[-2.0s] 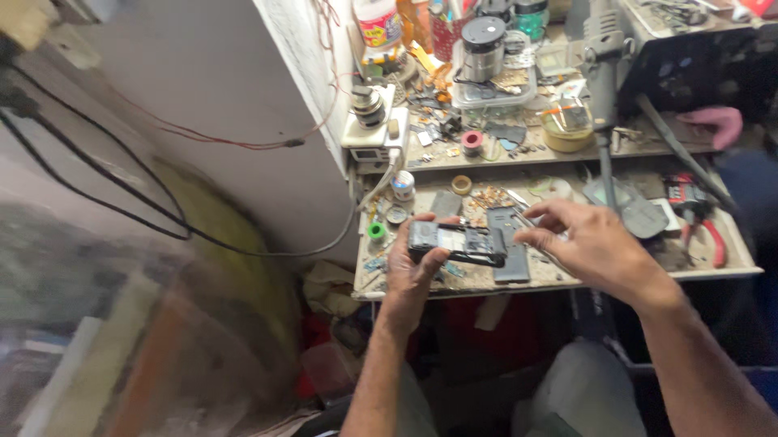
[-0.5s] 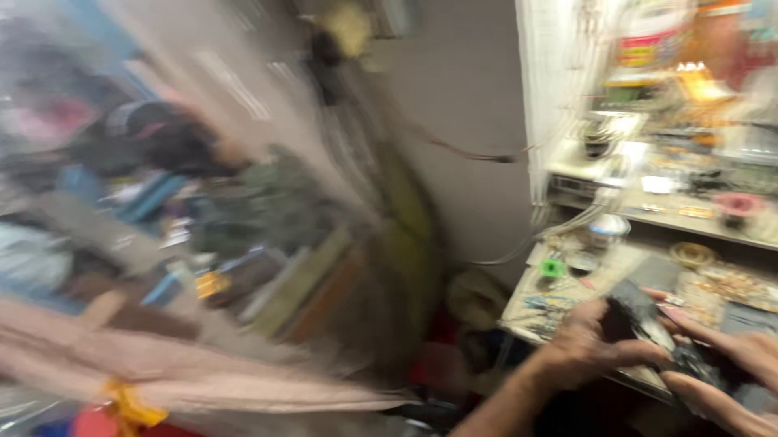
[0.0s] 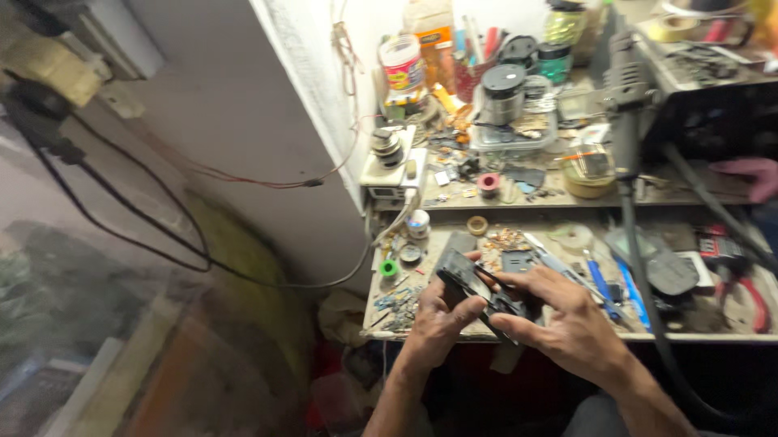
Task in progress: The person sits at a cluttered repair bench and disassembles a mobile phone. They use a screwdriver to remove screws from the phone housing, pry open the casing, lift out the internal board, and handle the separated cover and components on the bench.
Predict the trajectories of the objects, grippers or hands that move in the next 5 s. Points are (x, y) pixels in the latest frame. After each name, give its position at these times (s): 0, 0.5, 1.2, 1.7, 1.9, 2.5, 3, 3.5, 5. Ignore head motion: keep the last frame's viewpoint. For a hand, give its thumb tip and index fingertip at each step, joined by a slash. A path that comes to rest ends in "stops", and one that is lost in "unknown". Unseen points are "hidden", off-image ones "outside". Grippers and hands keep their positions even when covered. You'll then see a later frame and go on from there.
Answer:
blue phone circuit board: (474, 289) (476, 275) (476, 273) (467, 278) (467, 273) (464, 274) (466, 281) (450, 300) (454, 303)
phone front housing with keypad: (472, 295) (472, 279) (472, 280) (463, 284) (464, 279) (461, 279) (463, 287) (450, 301) (454, 306)
black phone rear frame: (484, 291) (486, 282) (486, 283) (476, 286) (476, 282) (478, 280) (479, 289) (573, 239) (587, 257)
left hand: (485, 300)/(478, 254) (457, 280)/(448, 238) (460, 275)/(456, 233) (444, 277)/(450, 241) (443, 271)/(457, 236) (432, 270)/(442, 236) (436, 277)/(442, 239) (412, 271)/(441, 243) (418, 271)/(468, 269)
right hand: (495, 327)/(496, 278) (482, 318)/(500, 284) (484, 314)/(502, 276) (473, 315)/(492, 269) (478, 315)/(489, 271) (472, 318)/(488, 270) (473, 328)/(495, 280) (577, 260)/(592, 250) (609, 286)/(626, 283)

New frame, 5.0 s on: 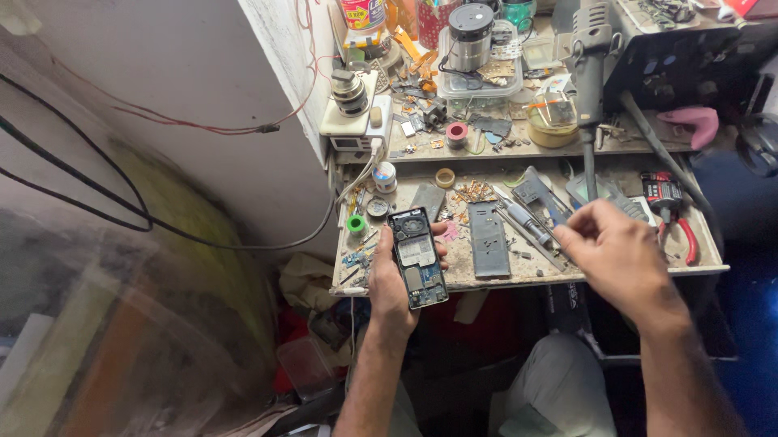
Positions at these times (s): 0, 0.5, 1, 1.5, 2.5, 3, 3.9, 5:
blue phone circuit board: (418, 257) (433, 265) (436, 266) (430, 270) (475, 237) (573, 192) (622, 214) (621, 220)
phone front housing with keypad: (418, 260) (433, 268) (436, 269) (431, 271) (474, 242) (510, 213) (473, 226) (513, 221)
metal tweezers: (532, 240) (517, 216) (492, 231) (507, 213) (514, 195) (638, 136) (694, 168) (692, 176)
left hand: (381, 227)/(431, 223) (398, 232)/(443, 228) (406, 237)/(444, 230) (397, 233)/(444, 232) (458, 203)/(470, 201) (493, 173)/(502, 176) (488, 225)/(434, 185) (518, 233)/(483, 187)
right hand: (560, 234)/(575, 231) (480, 232)/(477, 222) (462, 239)/(459, 229) (478, 228)/(472, 224) (483, 227)/(489, 219) (595, 172)/(604, 166) (650, 195)/(648, 184) (651, 204)/(649, 193)

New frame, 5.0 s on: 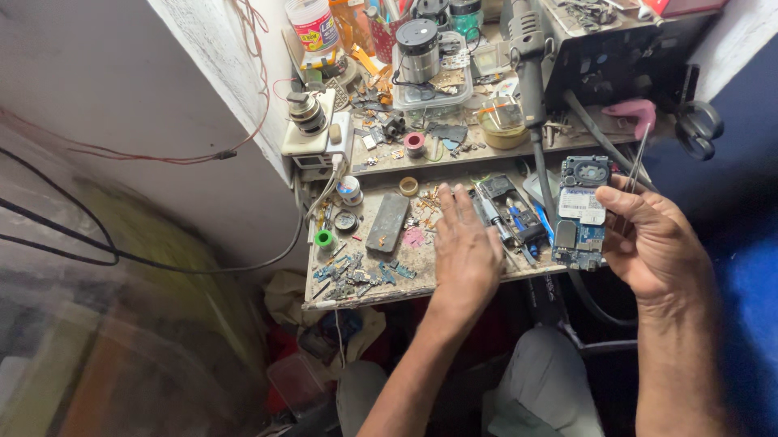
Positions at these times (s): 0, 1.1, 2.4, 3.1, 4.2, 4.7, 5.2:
blue phone circuit board: (582, 211) (449, 261) (460, 335) (447, 338) (447, 345) stops
metal tweezers: (638, 164) (506, 204) (515, 206) stops
whitish keypad membrane sheet: hidden hidden (456, 306) (438, 306) (441, 317) stops
left hand: (489, 232)/(451, 190) (447, 283)/(458, 285) (451, 333)/(459, 300) (440, 310)/(465, 307) (446, 324)/(467, 320) stops
right hand: (607, 193)/(605, 183) (496, 226)/(489, 219) (476, 333)/(462, 327) (455, 302)/(453, 285) (459, 310)/(463, 297) (453, 314)/(454, 299) (454, 313)/(457, 308)

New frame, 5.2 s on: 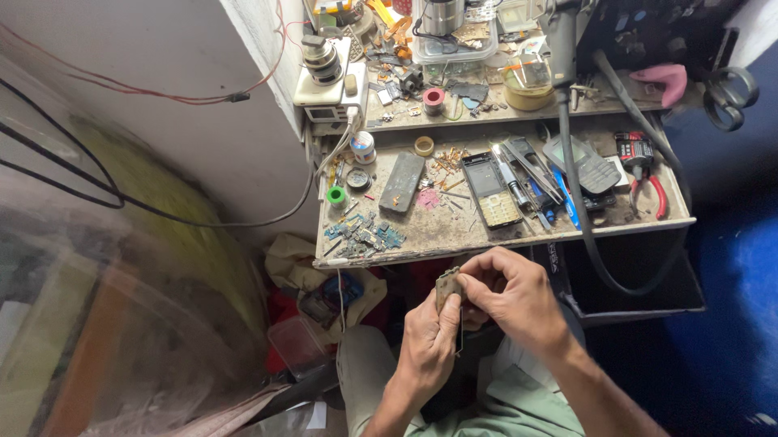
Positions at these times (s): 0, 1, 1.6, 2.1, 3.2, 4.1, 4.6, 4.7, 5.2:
blue phone circuit board: (451, 311) (443, 302) (448, 299) (441, 301) (446, 299) (438, 312) (436, 310) (436, 309) (426, 307)
whitish keypad membrane sheet: (447, 289) (440, 288) (447, 290) (437, 286) (445, 288) (432, 294) (434, 297) (434, 299) (435, 333)
left hand: (456, 295)/(469, 288) (449, 293)/(459, 281) (460, 300)/(464, 288) (446, 292)/(457, 282) (454, 294)/(459, 289) (412, 279)/(455, 300) (409, 277)/(454, 273) (407, 274)/(452, 272) (395, 278)/(440, 271)
right hand: (461, 280)/(463, 275) (456, 283)/(457, 268) (463, 276)/(473, 276) (454, 281)/(458, 263) (463, 285)/(473, 282) (446, 298)/(451, 290) (452, 308)/(446, 287) (455, 311)/(444, 288) (457, 331)/(466, 327)

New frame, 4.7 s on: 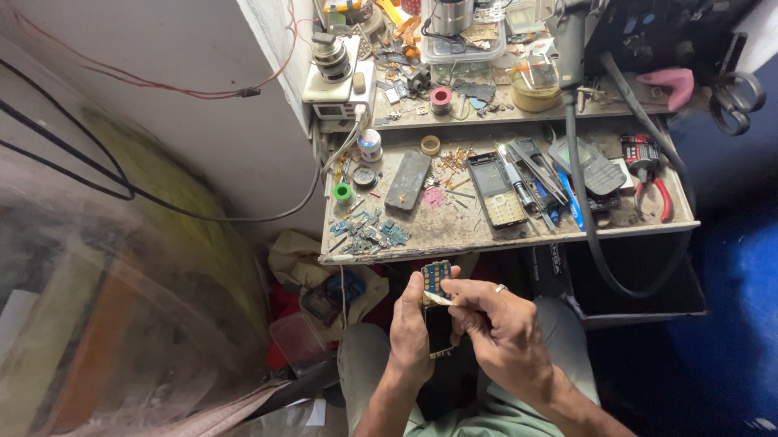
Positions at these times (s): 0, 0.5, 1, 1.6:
blue phone circuit board: (439, 308) (429, 307) (431, 328) (420, 338)
whitish keypad membrane sheet: (438, 299) (438, 332) (435, 346) (424, 355)
left hand: (410, 273)/(456, 272) (398, 276)/(443, 270) (433, 321)/(443, 295) (424, 325)/(430, 304)
right hand: (459, 311)/(447, 288) (460, 331)/(469, 327) (490, 293)/(500, 281) (669, 195)/(661, 194)

